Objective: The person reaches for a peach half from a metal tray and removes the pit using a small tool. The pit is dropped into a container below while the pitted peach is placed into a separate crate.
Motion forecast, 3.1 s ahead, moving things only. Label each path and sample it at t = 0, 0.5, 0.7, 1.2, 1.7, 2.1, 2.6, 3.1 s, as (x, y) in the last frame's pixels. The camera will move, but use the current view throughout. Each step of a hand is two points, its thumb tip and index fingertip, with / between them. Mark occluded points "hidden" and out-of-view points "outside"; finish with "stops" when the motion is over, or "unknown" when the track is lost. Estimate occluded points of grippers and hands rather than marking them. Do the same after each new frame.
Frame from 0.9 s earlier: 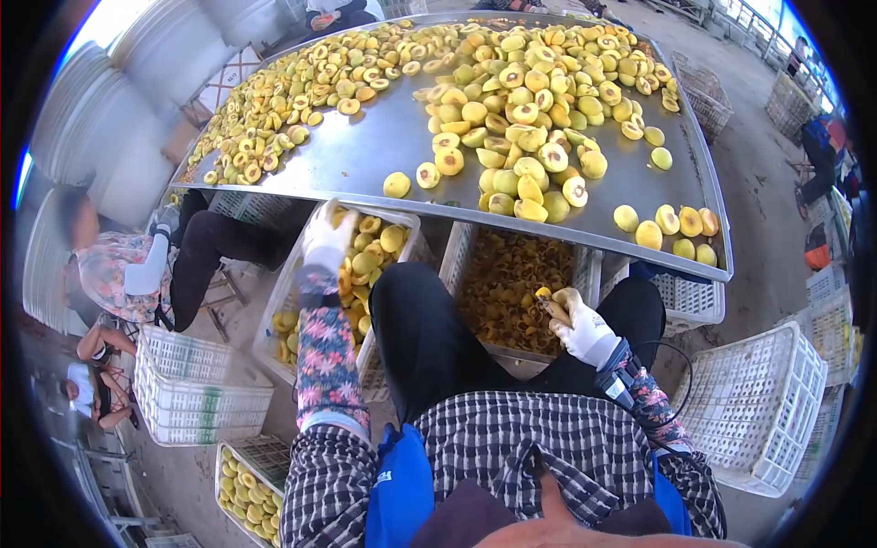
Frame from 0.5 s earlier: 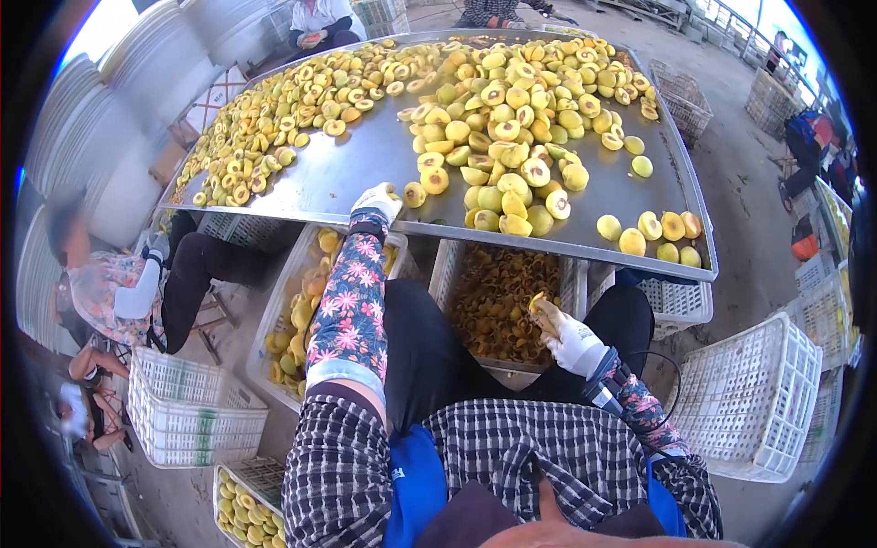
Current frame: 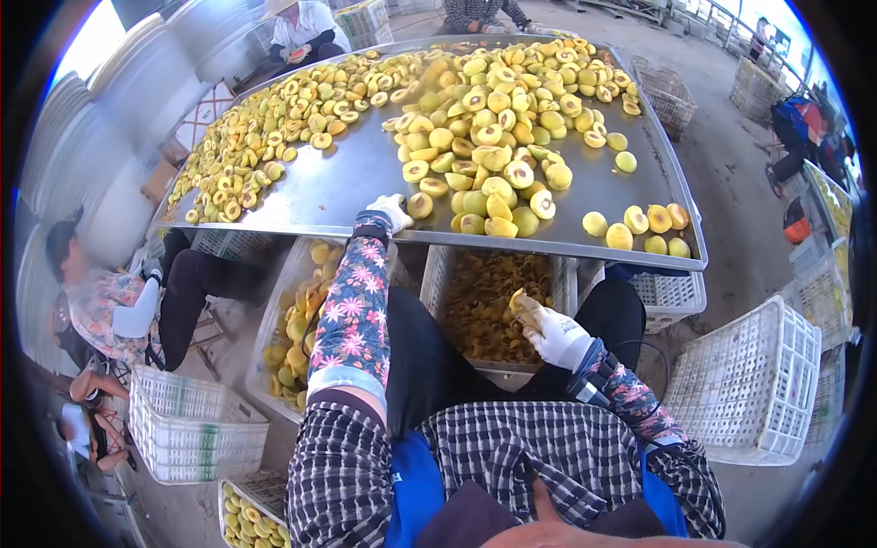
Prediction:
yellow peach half: (388, 203) (408, 207) (457, 242) (488, 261) (497, 256) (499, 263) (500, 266) (510, 272)
small pitting tool: (526, 311) (531, 300) (512, 267) (505, 260) (515, 266) (510, 281) (509, 282) (515, 291)
left hand: (406, 218)/(402, 197) (378, 184)/(402, 182) (417, 205)/(449, 211) (457, 229)/(490, 226) (462, 224)/(495, 229) (470, 232)/(499, 240) (462, 239)/(499, 242) (496, 236)/(517, 256)
right hand: (532, 333)/(524, 300) (530, 309)/(532, 286) (515, 289)/(517, 266) (501, 277)/(508, 243) (514, 287)/(524, 269) (509, 298)/(516, 286) (509, 298)/(511, 296) (513, 302)/(505, 310)

